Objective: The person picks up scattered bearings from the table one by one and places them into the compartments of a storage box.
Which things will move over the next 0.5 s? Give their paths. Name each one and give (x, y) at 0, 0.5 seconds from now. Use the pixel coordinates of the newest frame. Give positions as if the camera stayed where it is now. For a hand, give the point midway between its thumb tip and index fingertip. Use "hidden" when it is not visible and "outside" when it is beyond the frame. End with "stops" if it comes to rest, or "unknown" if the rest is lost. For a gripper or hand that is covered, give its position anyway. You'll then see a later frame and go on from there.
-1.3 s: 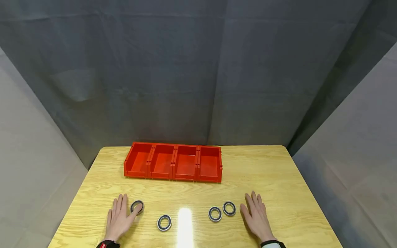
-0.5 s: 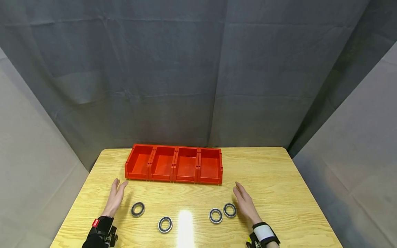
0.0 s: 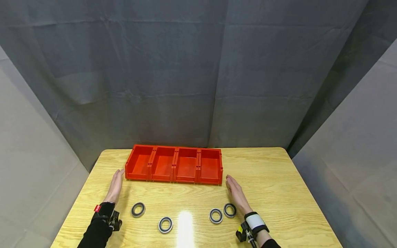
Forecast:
left hand: (123, 168) (129, 161)

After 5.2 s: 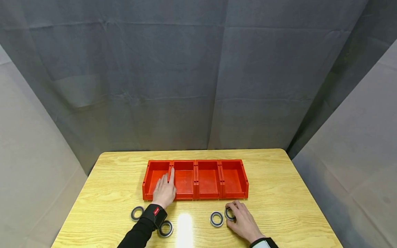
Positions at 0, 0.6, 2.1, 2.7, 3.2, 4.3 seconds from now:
black and silver ring bearing: (231, 214) (234, 205) (232, 182) stops
right hand: (228, 212) (230, 205) (229, 180) (228, 180) (229, 180) (230, 182)

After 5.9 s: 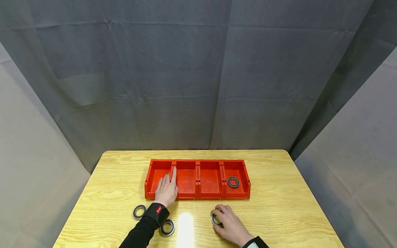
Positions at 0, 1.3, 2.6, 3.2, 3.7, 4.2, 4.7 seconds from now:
black and silver ring bearing: (218, 219) (217, 211) (212, 183) (211, 178) (210, 179) (210, 181) (209, 182)
right hand: (213, 217) (213, 210) (208, 183) (207, 177) (207, 178) (207, 181) (207, 183)

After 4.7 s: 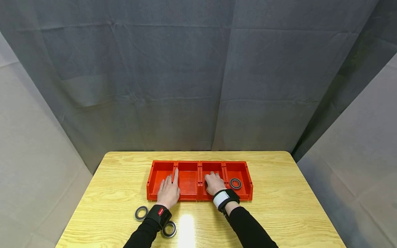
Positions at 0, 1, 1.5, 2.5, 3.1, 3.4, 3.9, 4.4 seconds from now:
right hand: (208, 185) (214, 170) (222, 169) stops

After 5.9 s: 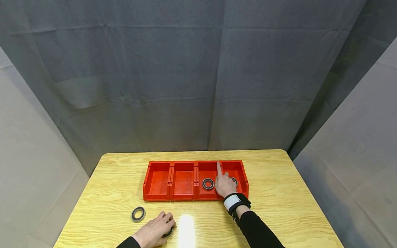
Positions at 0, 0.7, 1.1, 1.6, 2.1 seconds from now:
black and silver ring bearing: (166, 229) (168, 226) (170, 219) (175, 202) (180, 187)
left hand: (173, 232) (175, 226) (176, 219) (181, 204) (185, 188)

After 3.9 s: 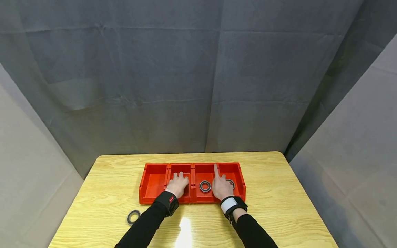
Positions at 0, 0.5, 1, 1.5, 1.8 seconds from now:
left hand: (186, 184) (187, 185) (188, 180) (185, 177) (180, 175)

